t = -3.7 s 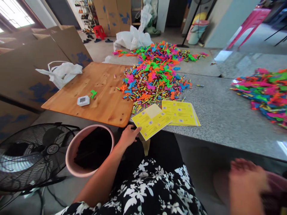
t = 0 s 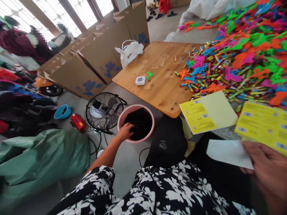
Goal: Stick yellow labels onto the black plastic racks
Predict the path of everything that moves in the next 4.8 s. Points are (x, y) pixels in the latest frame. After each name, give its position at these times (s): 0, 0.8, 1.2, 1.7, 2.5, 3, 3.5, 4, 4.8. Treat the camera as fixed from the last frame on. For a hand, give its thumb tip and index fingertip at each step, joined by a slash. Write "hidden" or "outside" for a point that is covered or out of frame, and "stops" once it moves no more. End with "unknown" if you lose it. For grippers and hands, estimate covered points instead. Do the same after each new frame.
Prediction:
black plastic rack: hidden (157, 124) (169, 123) (170, 123) (171, 122) (170, 123) (172, 122) (171, 123) (177, 127)
yellow label: (230, 153) (178, 119) (187, 113) (174, 116) (170, 118) (167, 117) (170, 119) (170, 121) (175, 125)
left hand: (133, 133)/(134, 129) (148, 116)/(156, 110) (150, 106)/(166, 104) (150, 107)/(171, 103) (150, 106)/(169, 101) (147, 104)/(169, 101) (166, 111)/(168, 100) (166, 114)/(164, 99) (177, 122)/(171, 103)
right hand: (237, 139)/(236, 144) (193, 134)/(190, 130) (194, 131)/(192, 125) (179, 133)/(177, 127) (173, 134)/(172, 129) (174, 134)/(184, 120) (180, 132)/(179, 126) (183, 129)/(183, 122) (181, 127)/(182, 121)

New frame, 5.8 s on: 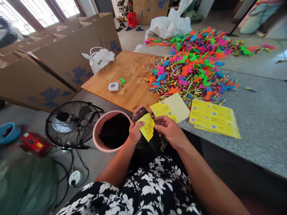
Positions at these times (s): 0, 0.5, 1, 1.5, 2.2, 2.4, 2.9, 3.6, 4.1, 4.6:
black plastic rack: (150, 130) (149, 131) (147, 131) (150, 137) (154, 136) (161, 138) (145, 154) (141, 159) (142, 160) (143, 160)
yellow label: (147, 127) (144, 125) (144, 124) (147, 125) (153, 121) (152, 122) (147, 139) (144, 141) (146, 141) (147, 141)
left hand: (145, 123)/(143, 107) (140, 119)/(140, 107) (135, 111)/(144, 110) (140, 112)/(155, 117) (150, 107)/(159, 113) (148, 112)/(148, 108) (148, 145)/(149, 143) (146, 146)/(149, 146) (148, 147)/(150, 148) (149, 148)/(150, 150)
right hand: (153, 126)/(154, 122) (156, 123)/(155, 119) (151, 128)/(150, 121) (155, 130)/(150, 123) (157, 119)/(157, 121) (157, 122)/(157, 124) (148, 138)/(150, 138) (150, 145)/(147, 145) (150, 146)/(148, 147) (152, 146)/(150, 149)

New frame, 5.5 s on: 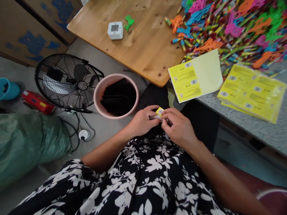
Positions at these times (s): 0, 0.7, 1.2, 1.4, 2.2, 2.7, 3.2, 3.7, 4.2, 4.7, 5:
right hand: (165, 119)/(162, 122) (165, 120)/(165, 123) (164, 122)/(163, 120) (164, 121)/(162, 120) (166, 118)/(167, 121) (166, 123)/(168, 119) (167, 122)/(166, 120) (165, 121)/(163, 119) (167, 121)/(164, 123) (166, 121)/(166, 124) (167, 120)/(167, 123)

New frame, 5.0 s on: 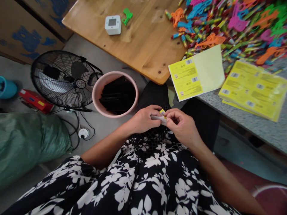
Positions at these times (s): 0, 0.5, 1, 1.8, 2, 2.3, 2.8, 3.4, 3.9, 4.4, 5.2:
yellow label: (161, 116) (164, 118) (162, 116) (164, 119) (164, 118) (164, 117) (165, 119) (168, 123) (167, 122) (166, 124) (168, 126)
left hand: (160, 122)/(164, 123) (159, 122)/(163, 123) (162, 122)/(165, 121) (159, 123)/(165, 123) (161, 122)/(163, 124) (161, 122)/(167, 124) (162, 123)/(168, 126) (161, 126)/(167, 130) (162, 125)/(166, 128) (161, 127)/(162, 131) (166, 127)/(169, 130)
right hand: (167, 119)/(167, 122) (171, 118)/(171, 121) (167, 119)/(165, 121) (169, 119)/(168, 119) (167, 124)/(167, 116) (169, 123)/(171, 121) (171, 123)/(169, 125) (172, 123)/(175, 126) (170, 126)/(167, 123) (170, 124)/(171, 127) (170, 127)/(169, 128)

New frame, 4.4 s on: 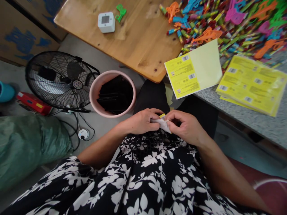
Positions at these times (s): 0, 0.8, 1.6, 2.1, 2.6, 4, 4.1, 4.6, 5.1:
black plastic rack: (152, 138) (152, 139) (152, 139) (155, 128) (162, 104) (178, 104) (184, 102) (268, 146) hidden
yellow label: (163, 122) (165, 125) (165, 125) (168, 118) (166, 99) (182, 100) (187, 99) (286, 144) hidden
left hand: (158, 126)/(159, 130) (163, 126)/(165, 129) (164, 127)/(166, 130) (152, 127)/(159, 108) (153, 110)/(152, 95) (175, 110)/(170, 105) (180, 108)/(175, 103) (211, 126)/(213, 116) (177, 86)/(173, 86)
right hand: (166, 123)/(168, 125) (167, 126)/(166, 127) (165, 124)/(166, 128) (171, 126)/(170, 130) (171, 126)/(170, 127) (196, 103)/(170, 109) (192, 108)/(172, 112) (262, 157)/(249, 149) outside/(266, 146)

